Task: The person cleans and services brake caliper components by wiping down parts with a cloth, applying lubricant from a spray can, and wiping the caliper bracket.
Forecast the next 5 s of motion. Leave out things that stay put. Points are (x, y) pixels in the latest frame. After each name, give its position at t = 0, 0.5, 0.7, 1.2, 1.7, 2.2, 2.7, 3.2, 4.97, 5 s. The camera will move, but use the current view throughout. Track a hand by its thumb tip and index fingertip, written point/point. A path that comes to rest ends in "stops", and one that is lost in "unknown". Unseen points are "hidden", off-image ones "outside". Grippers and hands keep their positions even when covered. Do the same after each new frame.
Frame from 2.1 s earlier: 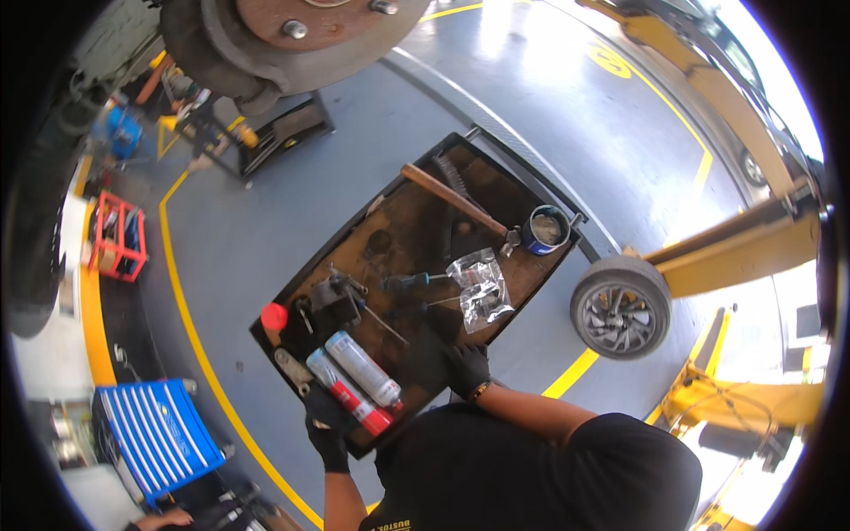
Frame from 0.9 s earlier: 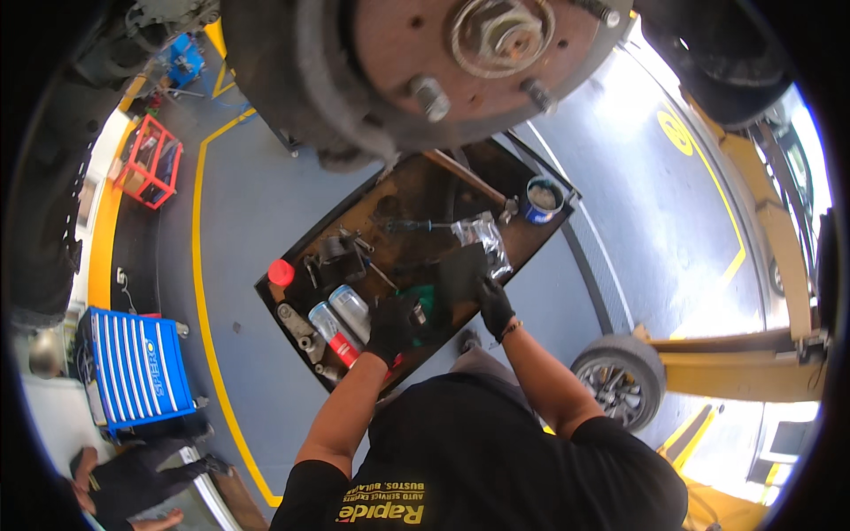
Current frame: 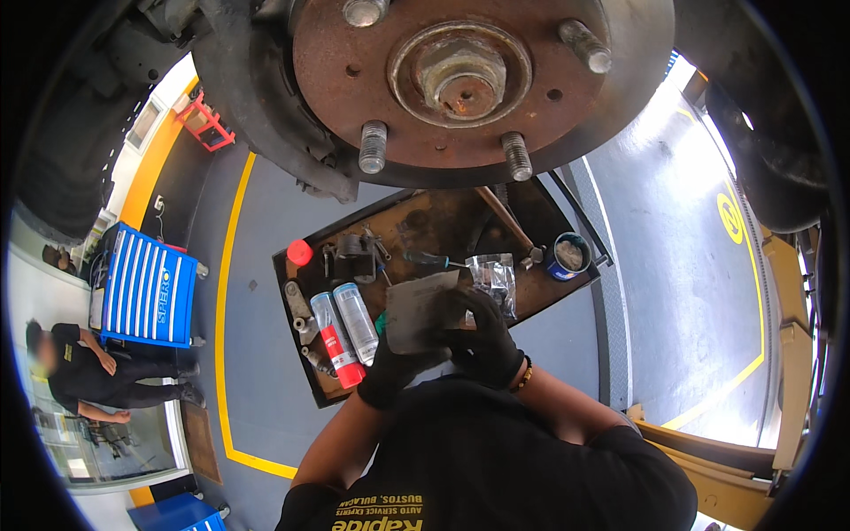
dark gray sandpaper sheet: (422, 312) (421, 311) (416, 311) (415, 306) hidden hidden hidden hidden (469, 305) (471, 307)
left hand: (437, 337)/(434, 301) (425, 341)/(430, 318) (425, 337)/(432, 319) (410, 332)/(415, 315) (433, 349)/(427, 339) (423, 377)/(420, 360) (411, 339)/(419, 335) (435, 305)/(433, 301) (454, 324)/(458, 290) (455, 323)/(459, 290)
right hand: (447, 341)/(439, 317) (454, 329)/(455, 309) (450, 326)/(452, 292) (428, 313)/(425, 299) (438, 339)/(420, 322) (446, 353)/(428, 350) (462, 303)/(451, 304) (429, 312)/(416, 291) (444, 322)/(439, 275) (448, 327)/(439, 280)

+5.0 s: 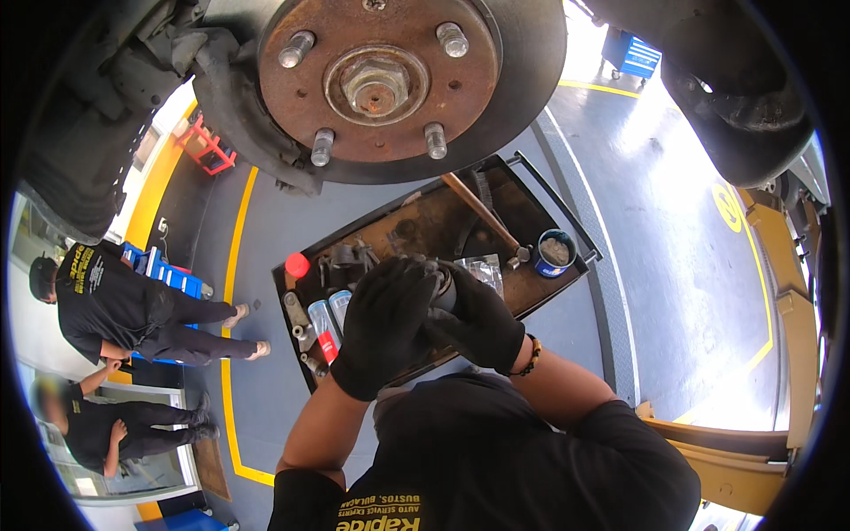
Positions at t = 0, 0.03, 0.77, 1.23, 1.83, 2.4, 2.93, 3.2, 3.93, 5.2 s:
steel brake caliper piston: (438, 283) (439, 283) (451, 273) (470, 298) (518, 279) (542, 281) (513, 306) (472, 304) (452, 289) hidden
dark gray sandpaper sheet: (448, 295) (449, 295) (460, 283) (483, 333) (514, 318) (533, 321) (513, 348) (485, 314) hidden hidden
left hand: (435, 314)/(433, 278) (436, 313)/(435, 278) (444, 296)/(449, 261) (474, 311)/(469, 269) (210, 308)/(123, 244) (179, 235)/(130, 180) (475, 342)/(485, 286) (471, 341)/(470, 287) (456, 330)/(445, 278) (355, 339)/(326, 303)
right hand: (425, 311)/(420, 268) (426, 314)/(419, 273) (437, 301)/(434, 257) (466, 313)/(446, 278) (513, 305)/(508, 265) (541, 304)/(533, 257) (524, 341)/(494, 282) (460, 341)/(451, 284) (443, 320)/(429, 268) (378, 334)/(357, 312)

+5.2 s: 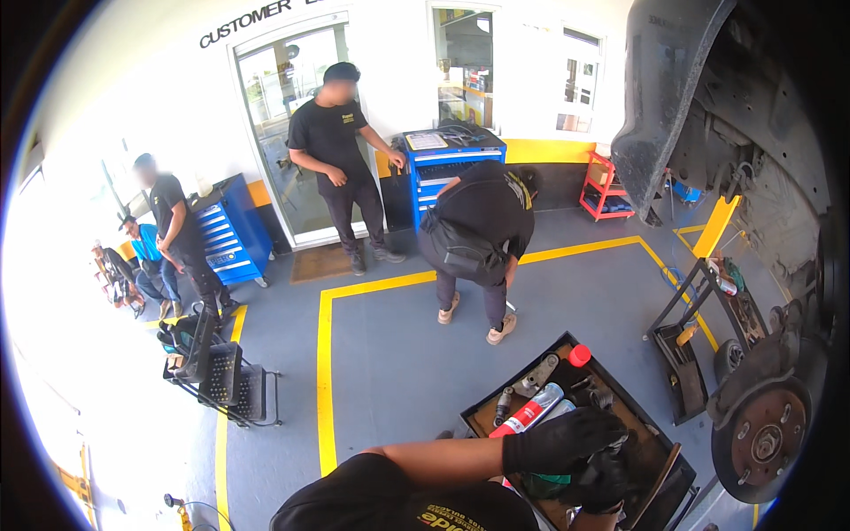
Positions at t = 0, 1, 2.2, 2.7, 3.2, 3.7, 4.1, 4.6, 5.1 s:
steel brake caliper piston: hidden (614, 471) (597, 459) (613, 481) (621, 488) (616, 492) hidden hidden hidden
left hand: (590, 457)/(621, 433) (604, 481)/(634, 449) (593, 470)/(627, 438) (609, 484)/(643, 457) (607, 494)/(642, 469) (604, 500)/(638, 476) (603, 513)/(642, 487) (615, 505)/(651, 478) (612, 511)/(648, 485)
right hand: (586, 467)/(594, 443) (621, 471)/(620, 449) (594, 460)/(593, 441) (633, 480)/(628, 449) (617, 483)/(631, 464) (637, 489)/(632, 469) (633, 493)/(630, 472) (623, 493)/(633, 471) (628, 508)/(637, 483)

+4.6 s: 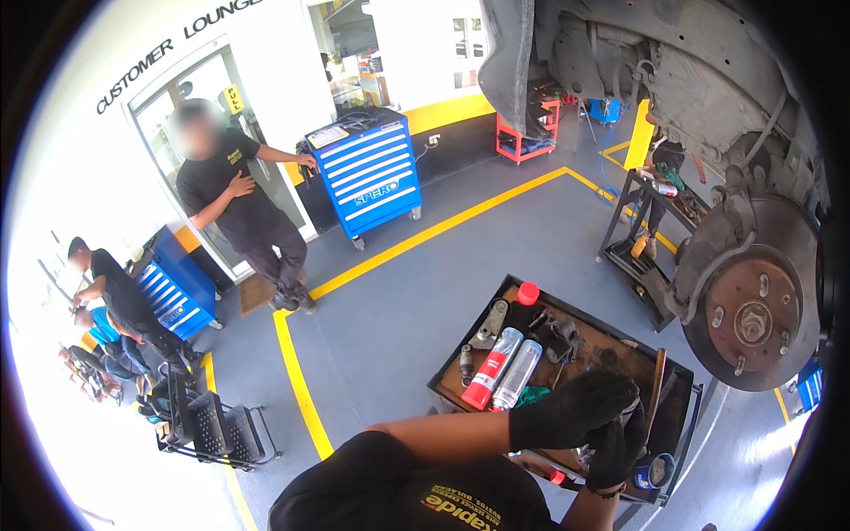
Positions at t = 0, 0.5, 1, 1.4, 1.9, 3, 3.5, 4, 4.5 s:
steel brake caliper piston: hidden hidden hidden hidden (589, 419) (551, 356) (543, 376) (506, 355) (503, 333)
dark gray sandpaper sheet: hidden hidden hidden hidden (596, 433) (604, 433) (566, 399) hidden hidden
left hand: (607, 432)/(633, 395) (607, 438)/(633, 402) (598, 448)/(630, 419) (604, 452)/(636, 420) (586, 441)/(611, 395) (527, 342)/(574, 352) (530, 344)/(565, 367) (495, 349)/(507, 329) (501, 328)/(512, 313)
right hand: (610, 417)/(613, 391) (624, 430)/(624, 402) (634, 434)/(624, 412) (608, 434)/(624, 418) (617, 415)/(590, 391) (619, 438)/(607, 419) (549, 406)/(583, 360) (501, 375)/(525, 340) (488, 352)/(507, 345)

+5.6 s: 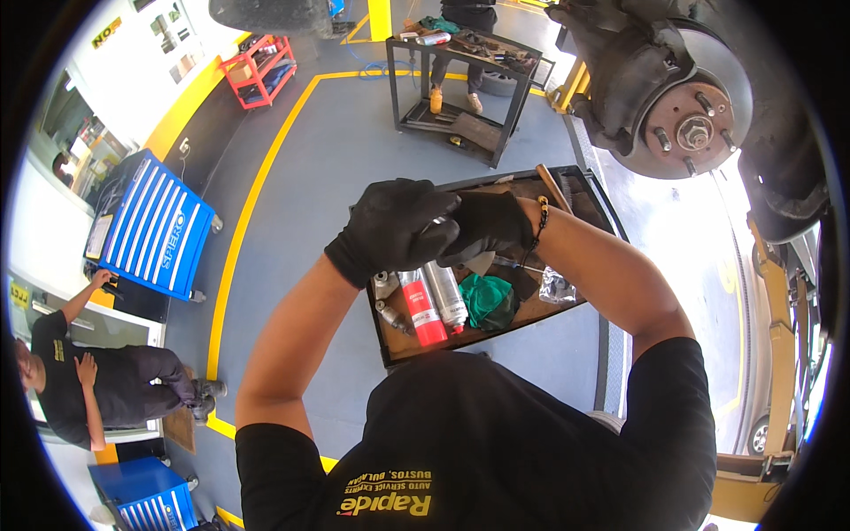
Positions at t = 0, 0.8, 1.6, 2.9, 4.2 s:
steel brake caliper piston: (436, 223) (471, 194) (469, 228) (496, 216) (611, 272)
dark gray sandpaper sheet: hidden hidden hidden (551, 281) (618, 287)
left hand: (452, 229)/(452, 199) (478, 206)/(476, 163) (482, 237)/(479, 197) (458, 183)/(494, 198) (609, 286)/(618, 241)
right hand: (434, 247)/(428, 245) (469, 231)/(478, 208) (465, 262)/(459, 237) (535, 285)/(532, 270) (590, 293)/(621, 252)

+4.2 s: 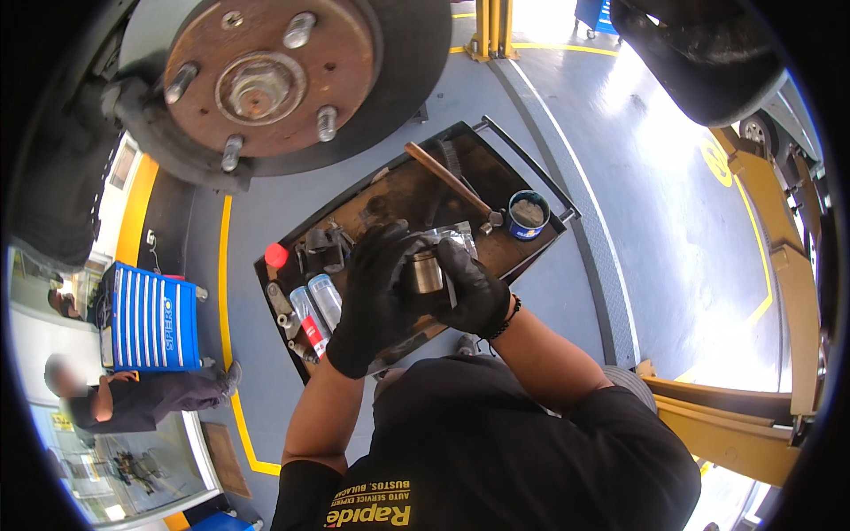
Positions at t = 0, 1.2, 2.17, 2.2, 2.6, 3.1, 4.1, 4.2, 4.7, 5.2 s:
steel brake caliper piston: (425, 272) (387, 251) (375, 250) (377, 248) (389, 312) (343, 363) (328, 339) (326, 339) (316, 339) (305, 338)
dark gray sandpaper sheet: (449, 284) (407, 277) (414, 273) (417, 271) (407, 320) (410, 263) (403, 261) stops
stained green rag: (372, 316) (372, 316) (372, 316) (372, 316) (372, 316) (372, 316) (359, 286) (350, 309) (340, 325) (326, 317)
left hand: (438, 287)/(414, 231) (387, 266)/(390, 214) (398, 268)/(377, 203) (399, 269)/(377, 206) (403, 325)/(387, 287) (356, 359)/(347, 354) (341, 340)/(317, 323) (356, 324)/(330, 303) (364, 354)/(338, 312) (319, 353)/(299, 318)
right hand: (417, 301)/(426, 243) (410, 246)/(378, 229) (395, 245)/(373, 225) (394, 248)/(373, 229) (390, 298)/(373, 294) (402, 272)/(402, 243) (363, 302)/(351, 294) (356, 303)/(349, 294) (340, 347)/(336, 314) (327, 327)/(327, 306)

